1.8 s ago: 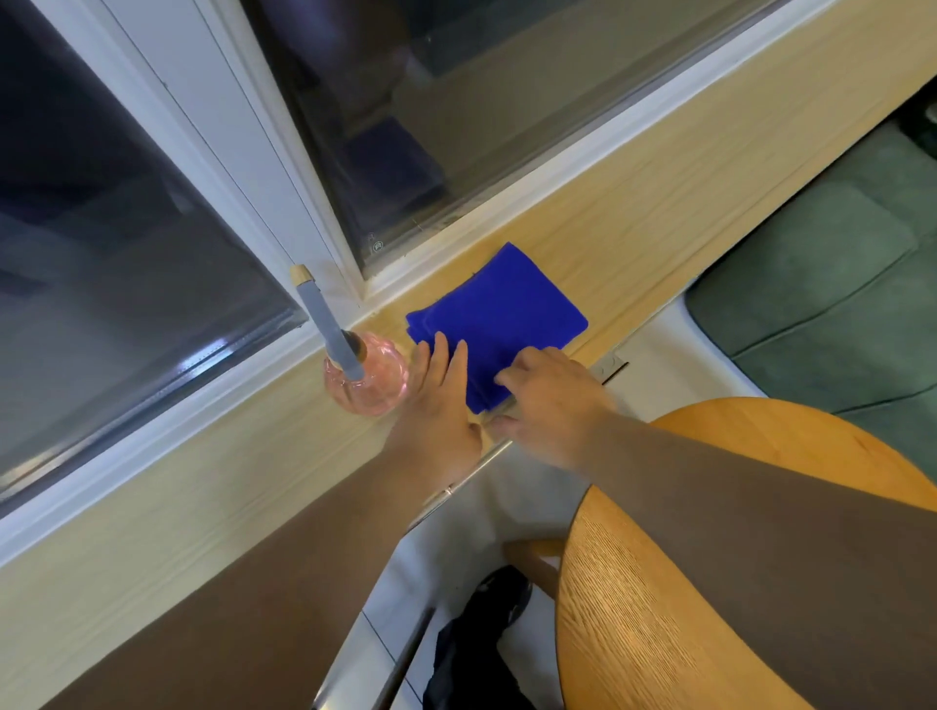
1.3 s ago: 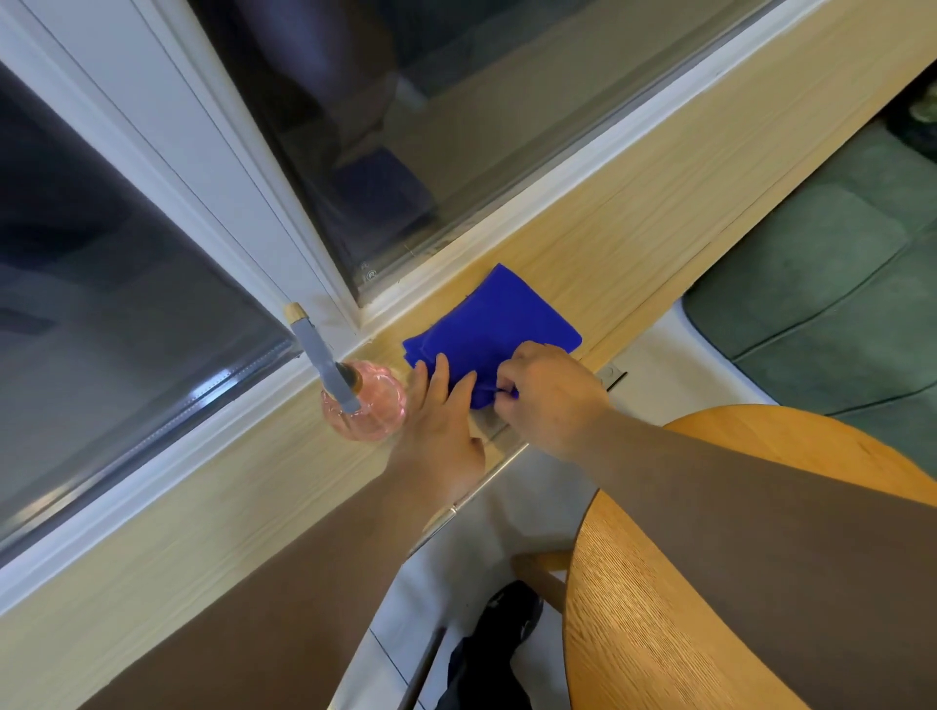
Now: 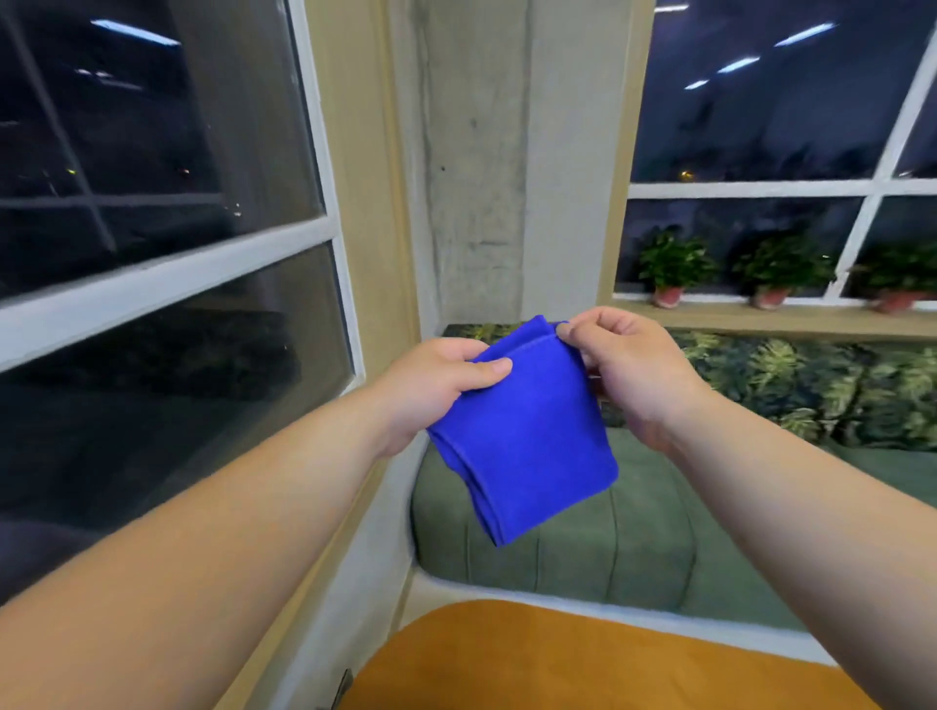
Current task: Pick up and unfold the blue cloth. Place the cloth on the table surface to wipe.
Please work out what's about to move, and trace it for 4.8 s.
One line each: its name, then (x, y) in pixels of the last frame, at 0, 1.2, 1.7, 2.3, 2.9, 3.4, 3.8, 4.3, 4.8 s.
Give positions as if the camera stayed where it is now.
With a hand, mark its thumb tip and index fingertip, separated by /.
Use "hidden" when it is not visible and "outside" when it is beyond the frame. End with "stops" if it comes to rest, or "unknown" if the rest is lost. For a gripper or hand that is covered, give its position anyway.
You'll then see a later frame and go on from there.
blue cloth: (527, 432) (863, 374) (836, 356) (803, 365) (810, 400) outside (892, 462) (798, 570) (602, 673)
left hand: (508, 365)/(514, 377) (831, 317)/(867, 291) (662, 296)/(733, 278) (714, 290)/(678, 300) (637, 422)/(655, 417) outside (888, 509)/(864, 483) (789, 583)/(795, 571) (573, 701)/(577, 680)
right hand: (561, 332)/(566, 350) outside/(916, 353) outside outside (934, 230)/(874, 283) (919, 221)/(865, 293) outside (783, 386)/(780, 438) (585, 574)/(626, 580)

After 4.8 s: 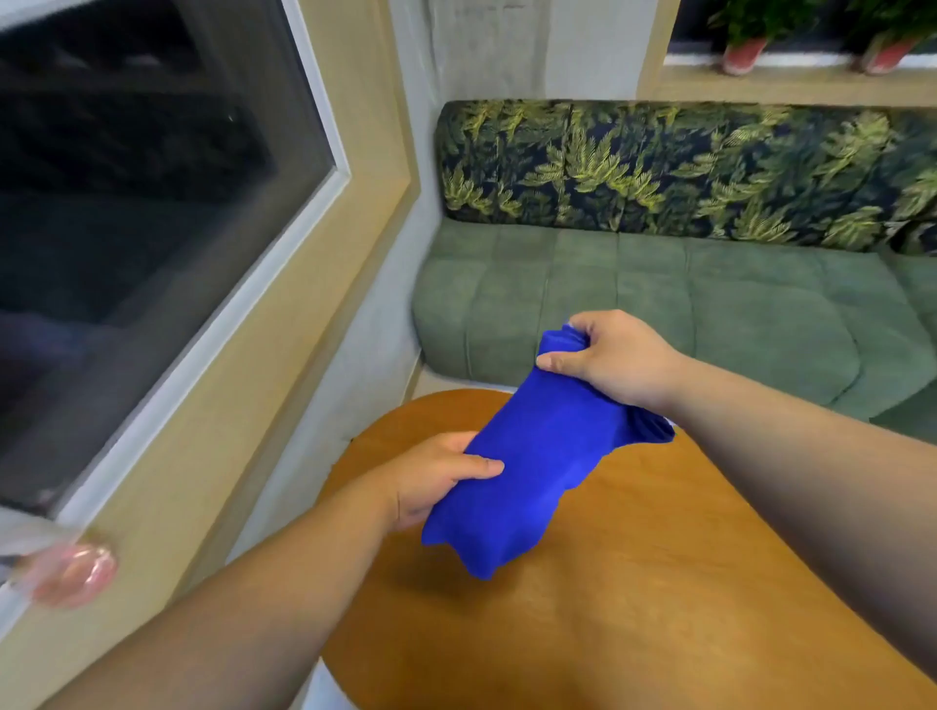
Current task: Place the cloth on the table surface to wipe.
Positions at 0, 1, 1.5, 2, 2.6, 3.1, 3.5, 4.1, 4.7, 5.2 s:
blue cloth: (539, 447) (389, 425) (404, 508) (394, 509) (403, 456) (429, 443) (378, 485) (352, 616) (482, 690) outside
left hand: (503, 468)/(516, 453) (362, 459)/(367, 446) (357, 519)/(364, 508) (315, 518)/(320, 533) (341, 468)/(348, 476) (340, 454)/(348, 443) (320, 488)/(326, 469) (276, 624)/(287, 588) (415, 687)/(421, 644) outside/(582, 692)
right hand: (534, 357)/(579, 364) (421, 412)/(428, 419) (430, 593)/(448, 588) (369, 529)/(355, 498) (369, 444)/(379, 412) (394, 418)/(409, 389) (334, 472)/(345, 436) (297, 634)/(316, 566) (429, 678)/(463, 611) (604, 694)/(645, 642)

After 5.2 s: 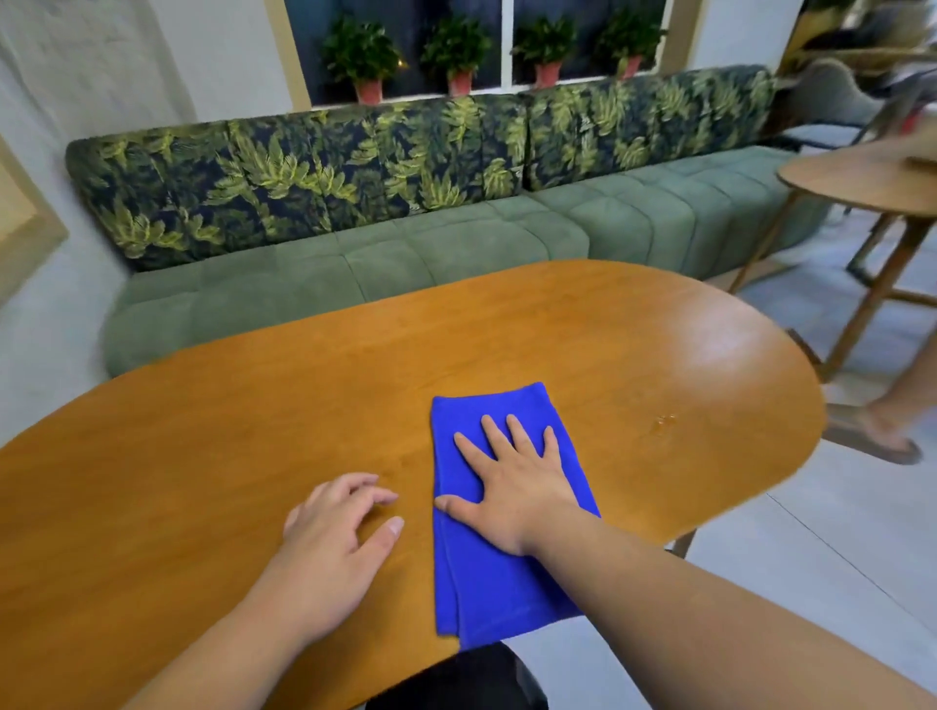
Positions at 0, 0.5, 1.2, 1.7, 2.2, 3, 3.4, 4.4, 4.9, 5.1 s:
blue cloth: (509, 509) (670, 451) (774, 382) (703, 337) (623, 362) (382, 499) (241, 569) outside (21, 501) (54, 472)
left hand: (394, 520)/(401, 497) (548, 473)/(551, 472) (607, 434)/(616, 431) (561, 393)/(564, 393) (494, 395)/(496, 404) (278, 492)/(261, 437) (91, 594)/(86, 527) outside outside outside
right hand: (437, 496)/(460, 429) (607, 416)/(630, 375) (721, 348)/(746, 327) (652, 319)/(667, 296) (570, 347)/(583, 318) (299, 497)/(329, 429) (132, 583)/(185, 491) outside outside outside/(14, 443)

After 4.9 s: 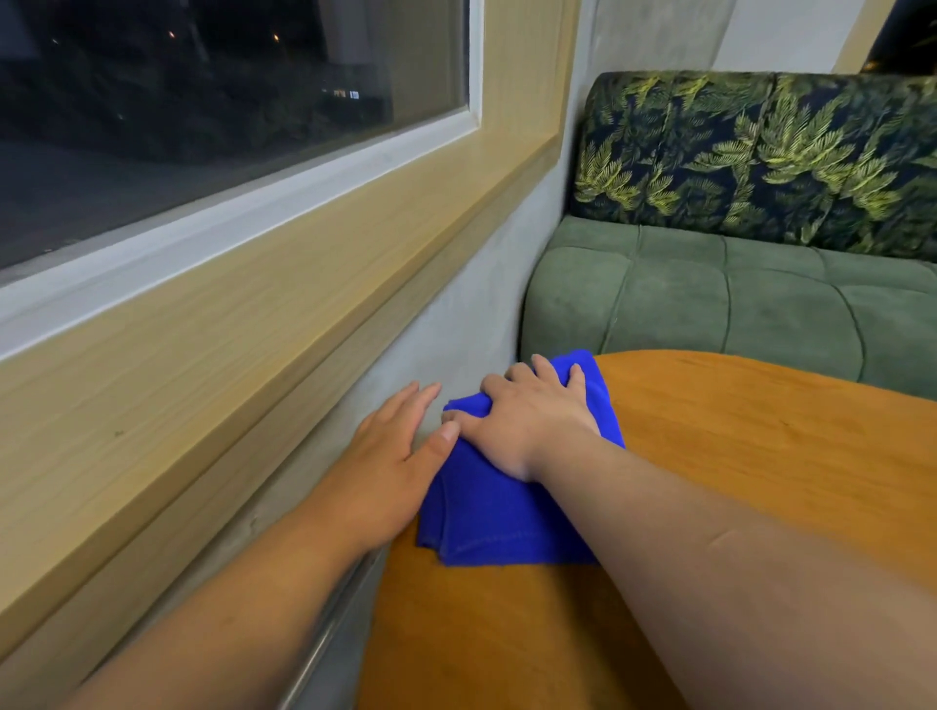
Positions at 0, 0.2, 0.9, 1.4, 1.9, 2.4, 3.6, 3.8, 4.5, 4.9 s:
blue cloth: (520, 457) (548, 435) (765, 459) outside outside outside (899, 466) outside outside outside
left hand: (451, 422)/(438, 377) (484, 403)/(467, 366) (624, 442)/(586, 384) (818, 700)/(723, 529) outside/(476, 684) outside/(338, 582) (892, 509)/(828, 443) outside outside unknown
right hand: (448, 406)/(485, 392) (486, 380)/(520, 372) (692, 411)/(717, 366) (803, 670)/(818, 541) outside outside/(427, 561) (844, 400)/(863, 370) outside outside outside

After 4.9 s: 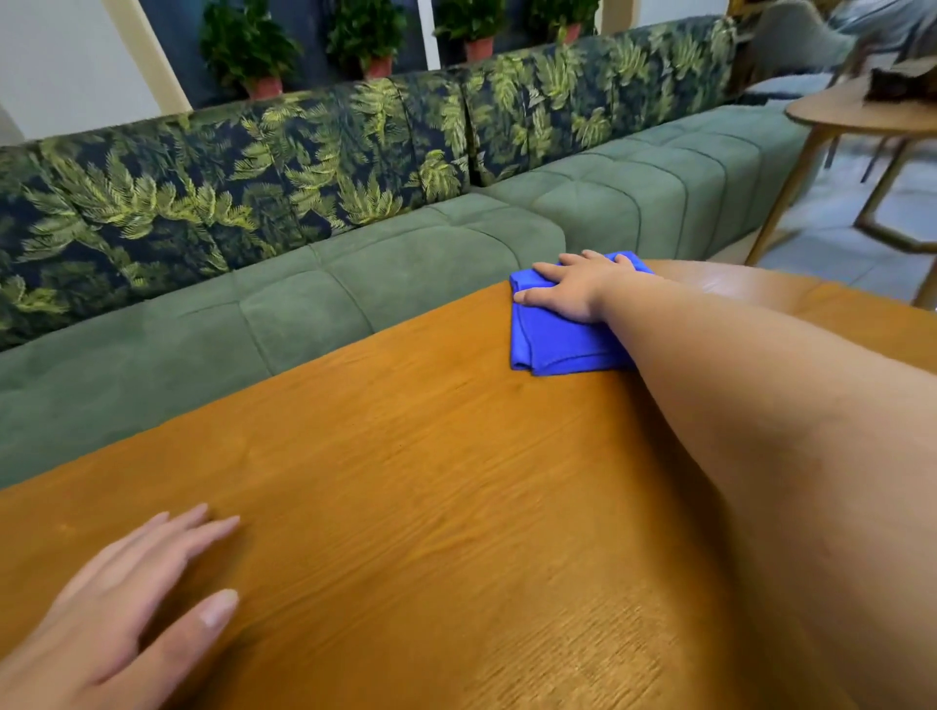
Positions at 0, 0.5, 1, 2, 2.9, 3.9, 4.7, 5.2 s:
blue cloth: (578, 310) (702, 321) (845, 427) outside outside hidden hidden outside
right hand: (514, 294)/(536, 263) (632, 300)/(652, 266) (736, 399)/(747, 337) outside/(169, 579) unknown

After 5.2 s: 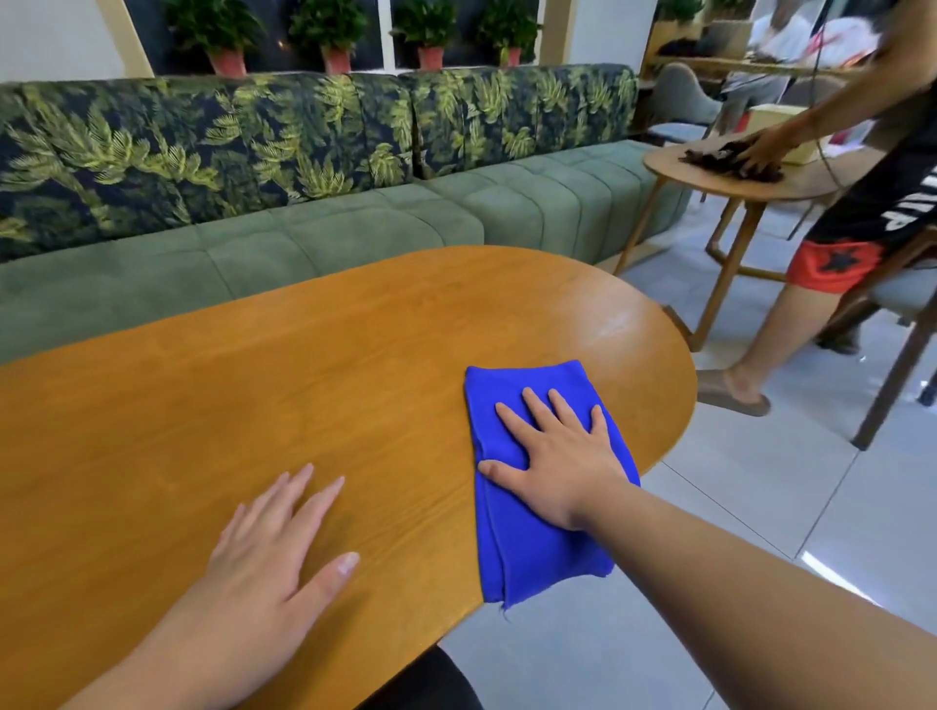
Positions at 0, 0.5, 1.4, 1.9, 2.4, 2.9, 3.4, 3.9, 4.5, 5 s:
blue cloth: (548, 476) (609, 422) (584, 301) (479, 283) (347, 316) (104, 415) outside outside outside (119, 689)
left hand: (349, 552)/(349, 471) (541, 420)/(531, 368) (501, 303)/(497, 278) (406, 295)/(402, 272) (253, 324)/(248, 298) outside outside outside outside outside
right hand: (481, 459)/(501, 400) (551, 395)/(566, 352) (540, 279)/(564, 265) (435, 270)/(455, 251) (292, 307)/(312, 277) outside/(40, 366) outside outside outside outside/(17, 605)

